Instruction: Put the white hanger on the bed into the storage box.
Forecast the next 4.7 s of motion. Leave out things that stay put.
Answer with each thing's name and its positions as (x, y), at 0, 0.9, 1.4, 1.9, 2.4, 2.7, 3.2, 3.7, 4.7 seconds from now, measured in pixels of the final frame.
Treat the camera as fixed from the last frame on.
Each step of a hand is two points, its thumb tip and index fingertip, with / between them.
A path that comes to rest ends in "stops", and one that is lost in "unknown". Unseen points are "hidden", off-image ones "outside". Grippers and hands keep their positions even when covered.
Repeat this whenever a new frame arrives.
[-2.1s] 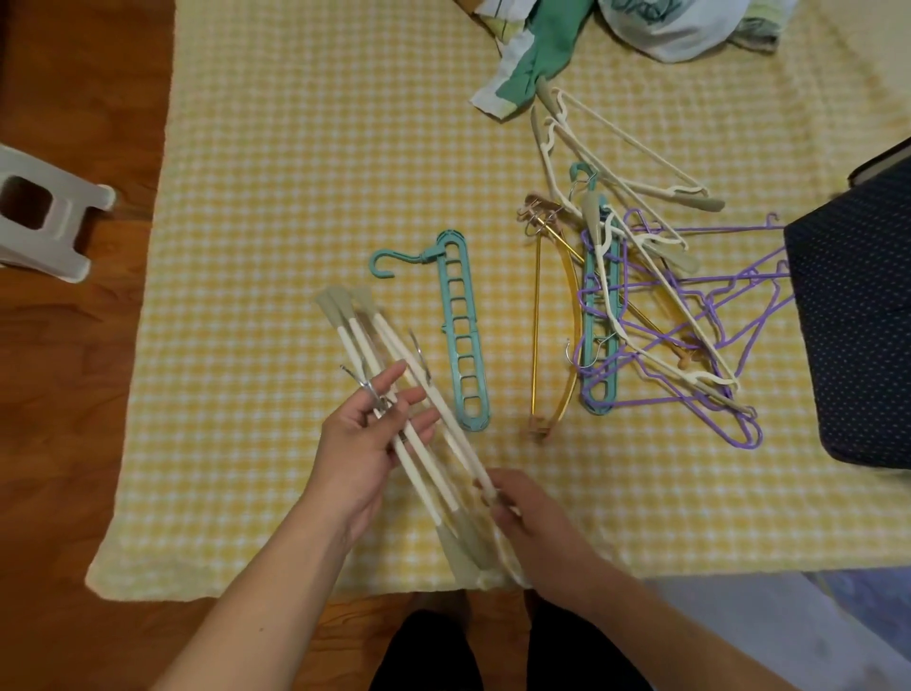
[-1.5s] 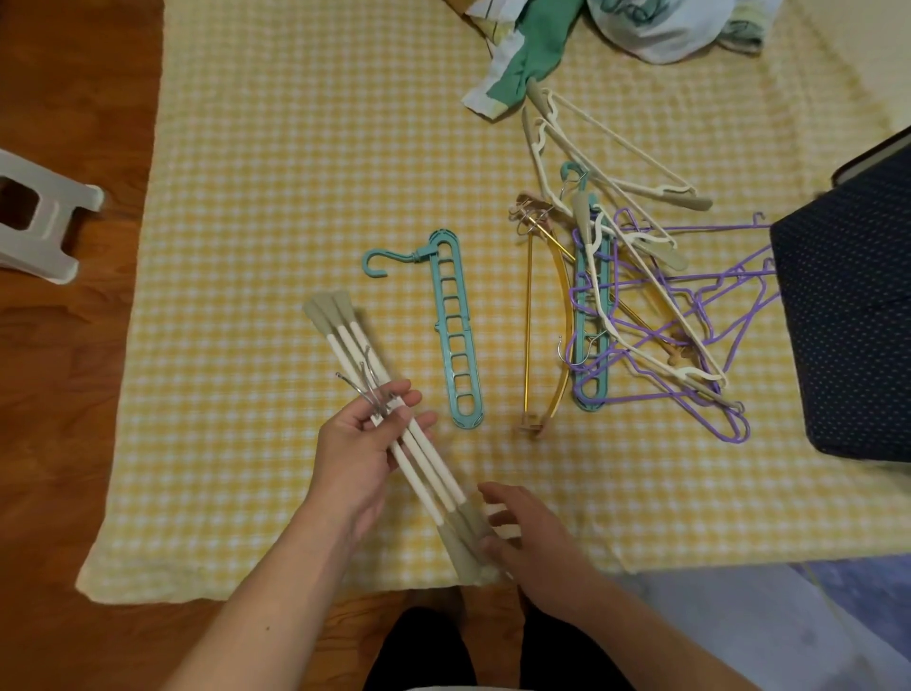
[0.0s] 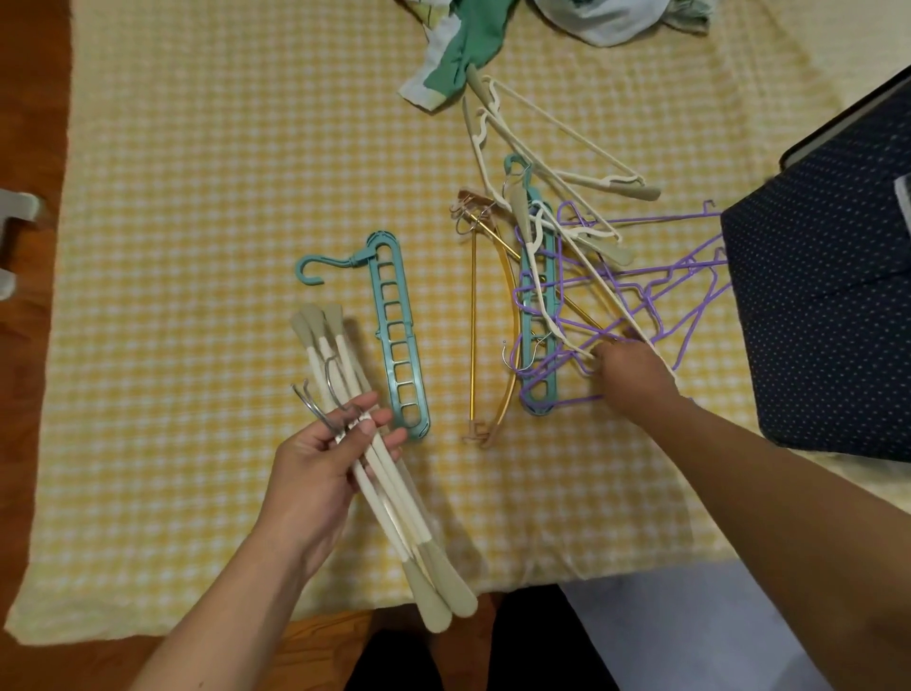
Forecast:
bunch of white hangers: (379, 459) (362, 464) (350, 452) (341, 443) (365, 468) (398, 490) (394, 497) (358, 468) (327, 431)
white hanger with grey tips: (581, 289) (605, 280) (513, 297) (340, 408) (344, 468) hidden hidden hidden hidden
left hand: (371, 428)/(377, 404) (359, 437)/(370, 420) (351, 437)/(360, 414) (350, 417)/(360, 392) (383, 460)/(391, 449) (411, 510)/(427, 509) (401, 530)/(422, 527) (373, 464)/(383, 461) (309, 407)/(310, 388)
right hand: (613, 375)/(604, 367) (628, 406)/(618, 394) (511, 384)/(506, 392) (415, 488)/(402, 499) (422, 467)/(408, 479) (451, 297)/(450, 320) (443, 315)/(449, 331) (453, 343)/(449, 358) (466, 500)/(458, 495)

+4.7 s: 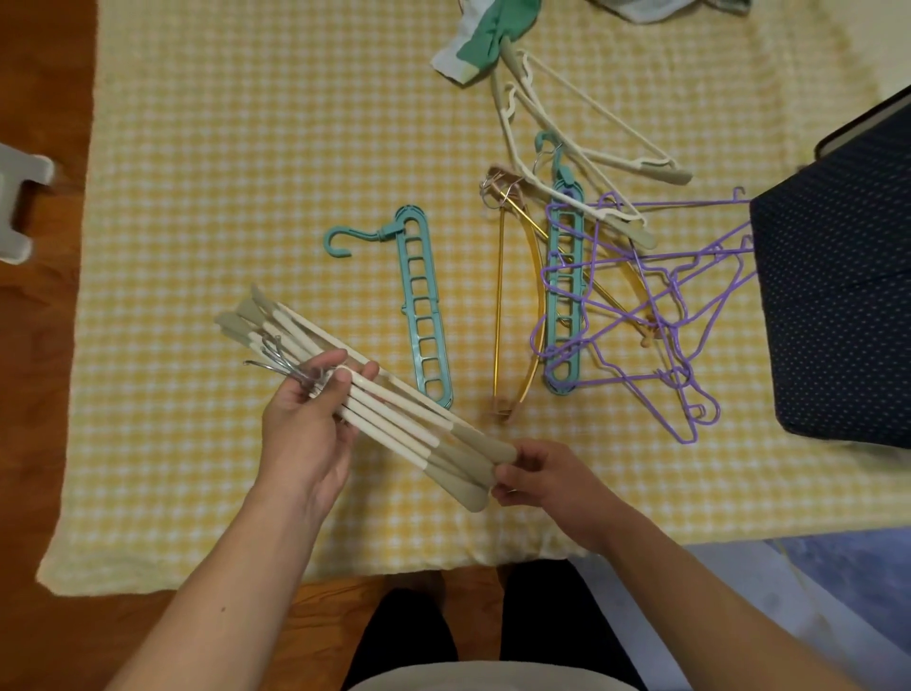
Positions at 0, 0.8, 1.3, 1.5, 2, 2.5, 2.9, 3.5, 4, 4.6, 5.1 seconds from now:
bunch of white hangers: (363, 399) (429, 360) (440, 380) (431, 371) (395, 375) (403, 400) (404, 406) (388, 420) (388, 415) (417, 368) (426, 306)
white hanger with grey tips: (561, 162) (559, 148) (563, 132) (540, 148) (428, 348) (425, 378) hidden hidden hidden hidden hidden
left hand: (348, 374)/(349, 355) (423, 346)/(429, 326) (417, 347)/(422, 327) (421, 342)/(424, 323) (407, 350)/(414, 320) (438, 429)/(447, 387) (426, 415)/(448, 386) (387, 384)/(389, 369) (382, 376)/(375, 364) (419, 340)/(418, 326) (431, 296)/(434, 281)
right hand: (495, 471)/(487, 467) (610, 231)/(612, 211) (617, 208)/(609, 199) (592, 260)/(574, 241) (496, 456)/(472, 431) (409, 419)/(416, 383) (429, 402)/(413, 389) (538, 456)/(522, 471) (530, 477)/(540, 479) (556, 412)/(552, 410) (619, 194)/(622, 190)

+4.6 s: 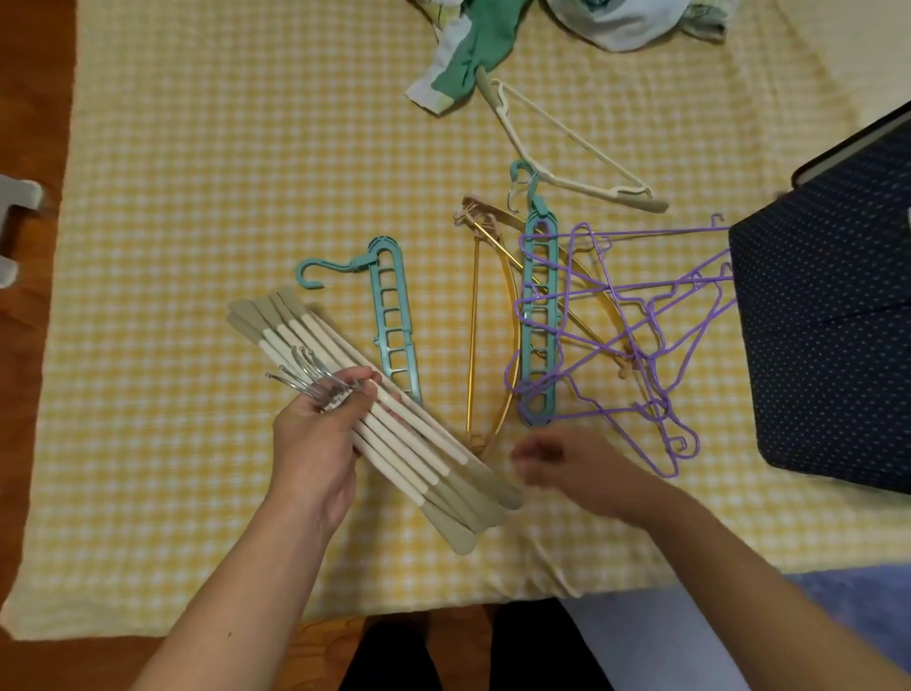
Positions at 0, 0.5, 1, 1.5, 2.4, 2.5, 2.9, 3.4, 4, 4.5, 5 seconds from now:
bunch of white hangers: (373, 416) (385, 350) (387, 373) (387, 420) (351, 521) (358, 520) (379, 528) (350, 496) (356, 473) (317, 474) (331, 510)
white hanger with grey tips: (565, 147) (559, 143) (563, 139) (591, 150) (420, 491) (421, 497) (413, 532) (383, 509) (383, 478) (347, 463) hidden
left hand: (376, 387)/(374, 373) (391, 340)/(393, 325) (388, 362)/(392, 347) (380, 401)/(378, 384) (377, 510)/(397, 480) (388, 520)/(403, 494) (405, 508)/(403, 496) (396, 468)/(398, 458) (386, 453)/(395, 451) (319, 432)/(312, 417) (326, 470)/(321, 452)
right hand: (522, 456)/(517, 454) (594, 224)/(598, 219) (596, 214)/(599, 193) (668, 210)/(649, 161) (443, 383)/(409, 403) (440, 387)/(409, 406) (427, 403)/(395, 374) (375, 475)/(377, 475) (382, 423)/(405, 480) (450, 573)/(448, 558) (458, 598)/(451, 609)

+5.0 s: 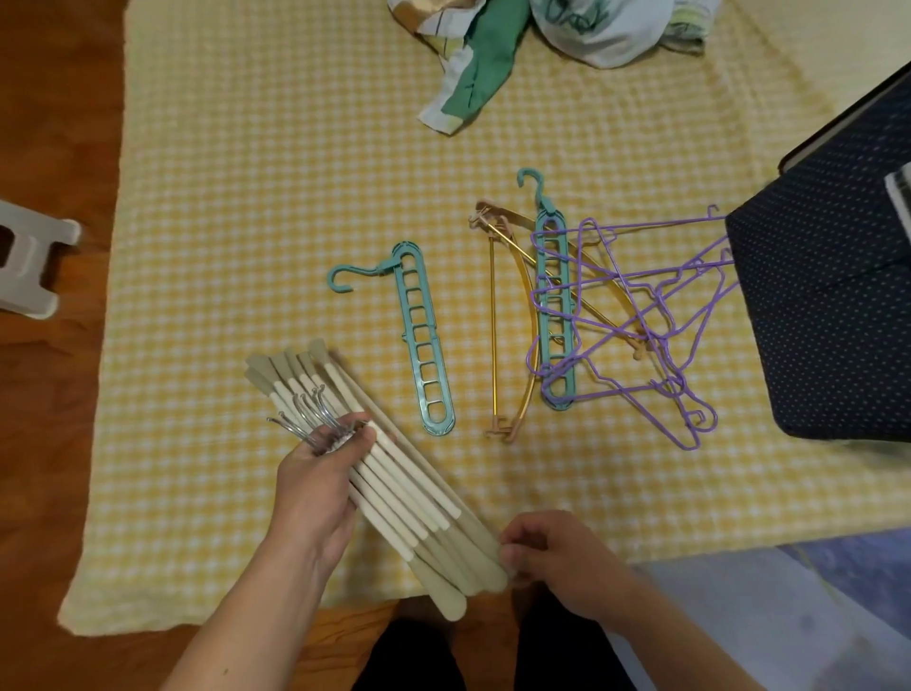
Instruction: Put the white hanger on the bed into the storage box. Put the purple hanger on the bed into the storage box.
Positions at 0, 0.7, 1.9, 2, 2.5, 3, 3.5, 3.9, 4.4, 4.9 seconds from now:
bunch of white hangers: (382, 473) (430, 442) (766, 339) (762, 339) (737, 326) (737, 327) (748, 330) (759, 312) (738, 326) (738, 326)
teal multi-slot hanger: (555, 309) (555, 309) (546, 300) (541, 302) (397, 325) (389, 313) stops
gold metal hanger: (512, 328) (512, 328) (512, 328) (512, 328) (441, 359) (439, 365) (429, 350) stops
gold metal hanger: (572, 279) (572, 279) (571, 269) (565, 269) (407, 280) (410, 267) stops
left hand: (376, 435)/(371, 419) (457, 426)/(459, 407) (652, 336)/(678, 285) (626, 324)/(661, 287) (463, 335)/(482, 306) (469, 354)/(478, 302) (565, 373)/(568, 321) (543, 391)/(543, 344) (485, 422)/(481, 394) (328, 502)/(336, 472)
right hand: (502, 554)/(496, 561) (424, 499)/(448, 395) (763, 343)/(774, 303) (758, 341)/(765, 303) (738, 314)/(751, 282) (743, 320)/(744, 306) (773, 315)/(789, 303) (733, 352)/(736, 332) (650, 358)/(640, 346) (472, 343)/(474, 314)

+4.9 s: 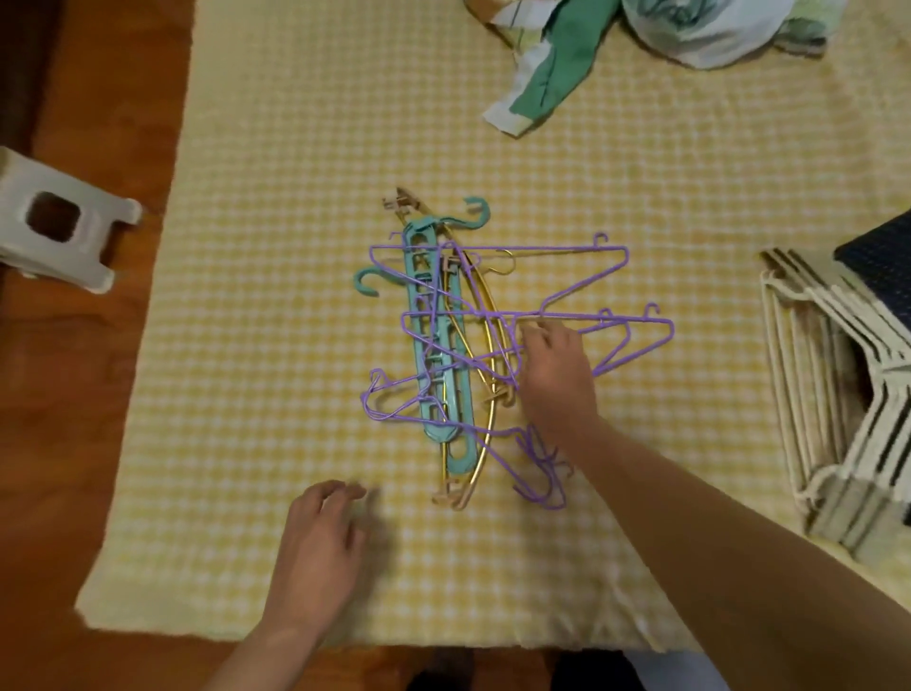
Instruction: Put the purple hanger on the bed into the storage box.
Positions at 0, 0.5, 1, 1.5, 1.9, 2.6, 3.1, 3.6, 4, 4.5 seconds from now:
purple hanger: hidden (512, 413) (519, 412) (463, 394) (294, 401) (377, 498) (323, 465) (302, 484) (364, 459) (325, 512)
purple hanger: (510, 275) (510, 275) (510, 275) (510, 275) (517, 305) (403, 497) (327, 465) (303, 484) (361, 468) (323, 513)
purple hanger: (538, 345) (545, 384) (545, 384) (545, 384) (545, 384) (545, 384) (544, 380) (552, 366) (385, 481) (331, 513)
left hand: (349, 537)/(361, 502) (376, 503)/(385, 467) (388, 406)/(380, 416) (357, 380)/(384, 388) (173, 401)/(165, 459) (392, 431)/(400, 378) (310, 453)/(314, 430) (306, 435)/(303, 409) (352, 427)/(381, 384) (291, 469)/(295, 444)
right hand: (524, 375)/(528, 340) (549, 375)/(539, 363) (523, 393)/(530, 393) (555, 396)/(539, 398) (526, 352)/(521, 340) (381, 433)/(374, 384) (551, 441)/(536, 416) (568, 403)/(542, 361) (361, 437)/(345, 407) (539, 445)/(513, 417)

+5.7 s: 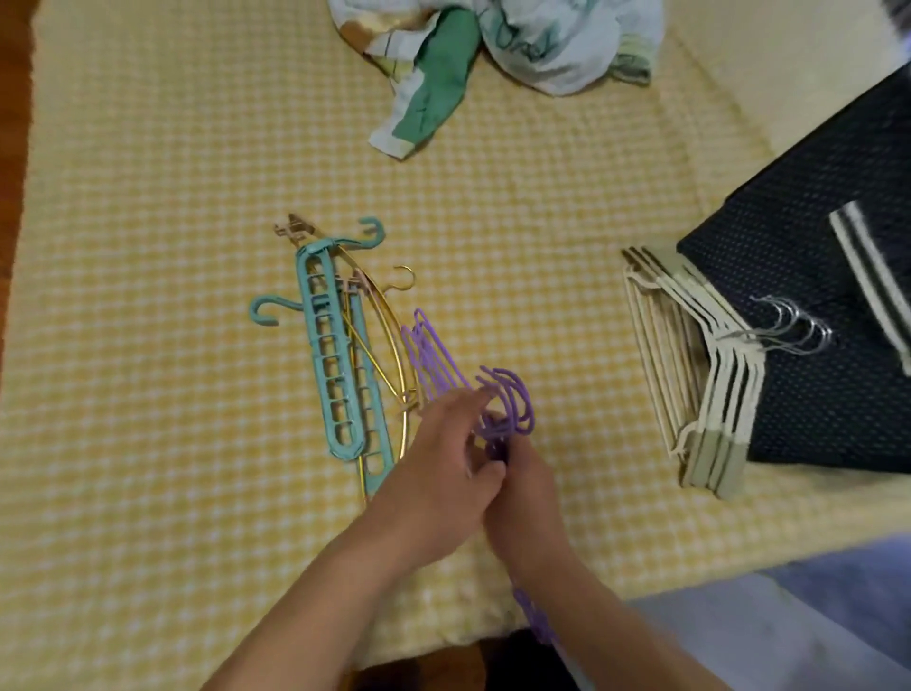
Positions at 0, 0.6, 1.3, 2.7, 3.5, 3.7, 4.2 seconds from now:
purple hanger: (477, 463) (628, 366) stops
purple hanger: (480, 463) (637, 364) (628, 363) stops
purple hanger: (483, 463) (640, 364) (631, 362) stops
purple hanger: (485, 463) (640, 364) (632, 362) stops
teal multi-slot hanger: (330, 349) (330, 349) (330, 349) (205, 577) (249, 551) (230, 560) (260, 555)
gold metal hanger: (384, 399) (384, 399) (384, 399) (384, 399) (379, 393) (384, 395) (515, 340)
gold metal hanger: (364, 309) (364, 309) (364, 309) (371, 297) (379, 365) (387, 378) (507, 326)
left hand: (500, 458)/(506, 386) (431, 414)/(433, 377) (298, 480)/(296, 450) (213, 524)/(193, 513) (252, 490)/(241, 485) (233, 497)/(221, 490) (271, 491)/(259, 487)
right hand: (476, 458)/(471, 441) (668, 351)/(669, 363) (440, 430)/(428, 426) (407, 374)/(428, 362) (400, 460)/(393, 461) (402, 466)/(398, 464) (535, 423)/(537, 430)

